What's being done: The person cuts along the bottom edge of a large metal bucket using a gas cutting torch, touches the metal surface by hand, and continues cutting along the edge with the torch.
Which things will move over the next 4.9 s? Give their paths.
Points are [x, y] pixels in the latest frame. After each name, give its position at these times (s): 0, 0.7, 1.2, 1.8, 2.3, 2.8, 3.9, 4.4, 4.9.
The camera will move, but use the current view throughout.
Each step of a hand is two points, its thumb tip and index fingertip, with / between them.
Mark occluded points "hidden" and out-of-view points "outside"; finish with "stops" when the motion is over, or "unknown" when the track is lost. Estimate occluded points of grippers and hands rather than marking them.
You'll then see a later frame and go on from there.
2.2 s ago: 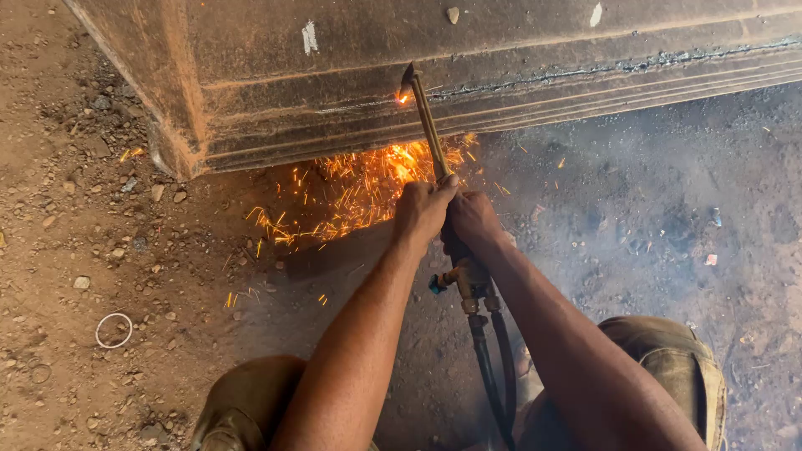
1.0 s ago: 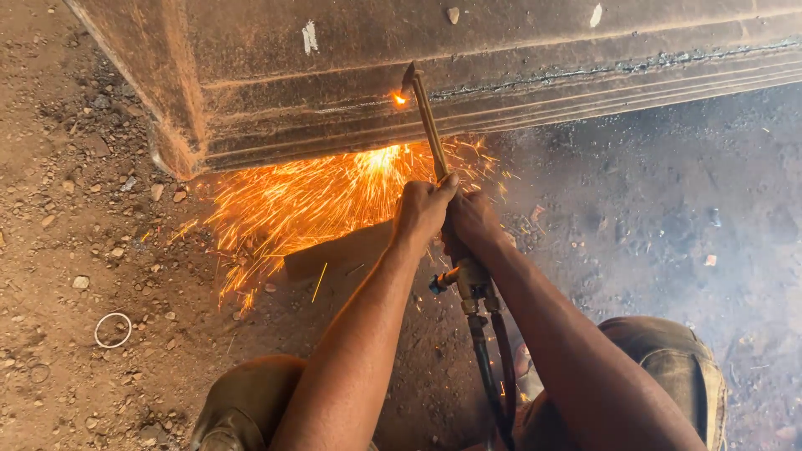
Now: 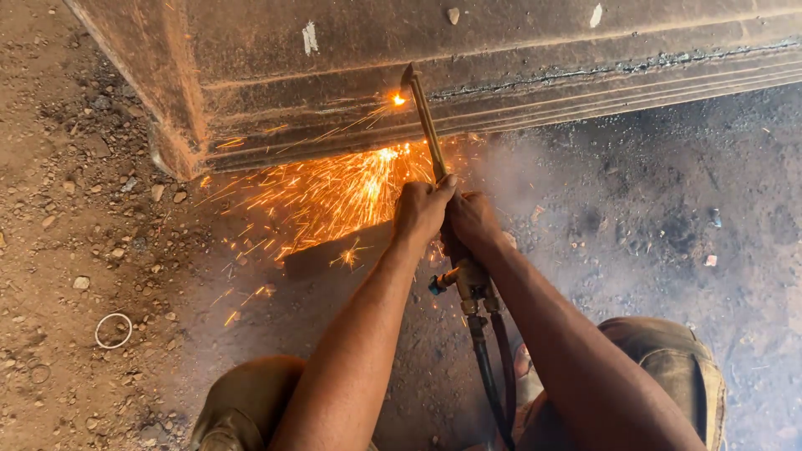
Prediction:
brass gas cutting torch with hoses: [449, 207] [447, 207] [447, 207] [445, 208] [446, 208] [445, 207] [571, 279] [575, 264] [578, 251]
left hand: [455, 177]/[438, 211] [453, 176]/[438, 209] [453, 176]/[437, 209] [452, 176]/[437, 208] [451, 176]/[436, 205] [450, 172]/[437, 208] [458, 347]/[462, 339] [465, 337]/[465, 335] [491, 368]/[490, 366]
right hand: [450, 183]/[447, 224] [446, 180]/[443, 217] [444, 180]/[444, 221] [446, 179]/[442, 217] [445, 181]/[440, 216] [444, 186]/[432, 209] [565, 216]/[559, 210] unknown

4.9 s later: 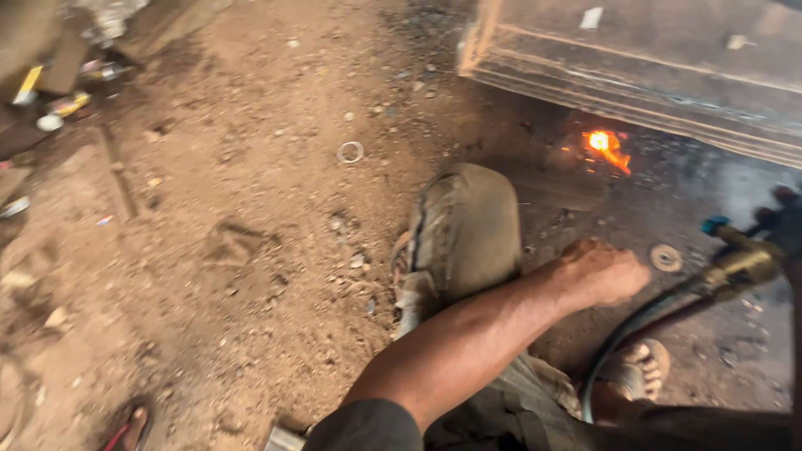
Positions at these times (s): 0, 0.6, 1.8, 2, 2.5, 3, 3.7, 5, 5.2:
brass gas cutting torch with hoses: [757, 259] outside outside outside outside outside outside outside outside
left hand: [623, 283]/[621, 285] [608, 305]/[597, 295] [578, 310]/[566, 311] [594, 313]/[581, 312] [599, 338]/[588, 330] [611, 340]/[589, 326] [599, 364]/[577, 337] [588, 342]/[582, 334] [595, 330]/[591, 319]

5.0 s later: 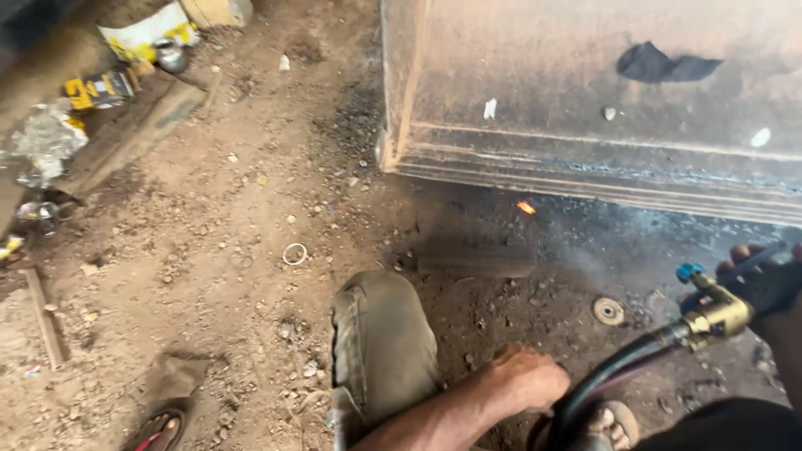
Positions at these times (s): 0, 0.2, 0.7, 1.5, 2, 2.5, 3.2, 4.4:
brass gas cutting torch with hoses: [759, 291] [752, 307] [715, 290] [715, 262] [690, 249] [573, 216] [521, 231] [546, 232]
left hand: [555, 407]/[549, 398] [558, 393]/[553, 382] [500, 228]/[507, 184] [479, 198]/[459, 153] [483, 195]/[465, 152] [448, 162]/[418, 143] [475, 166]/[449, 157] [544, 215]/[535, 245]
right hand: [789, 249]/[749, 248] [771, 248]/[741, 247] [736, 237]/[721, 237] [726, 230]/[700, 233] [694, 220]/[691, 221] [545, 223]/[562, 209] [510, 233]/[510, 230] [545, 231]/[536, 239]

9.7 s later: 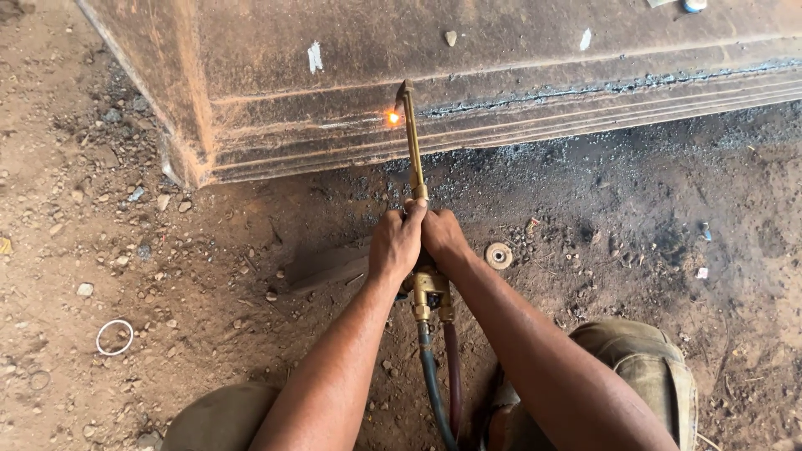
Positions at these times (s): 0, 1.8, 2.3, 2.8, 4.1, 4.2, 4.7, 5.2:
brass gas cutting torch with hoses: [422, 217] [392, 223] [400, 216] [429, 215] [422, 222] stops
left hand: [418, 200]/[414, 230] [405, 188]/[395, 210] [411, 189]/[405, 210] [427, 207]/[423, 233] [414, 222]/[416, 233] stops

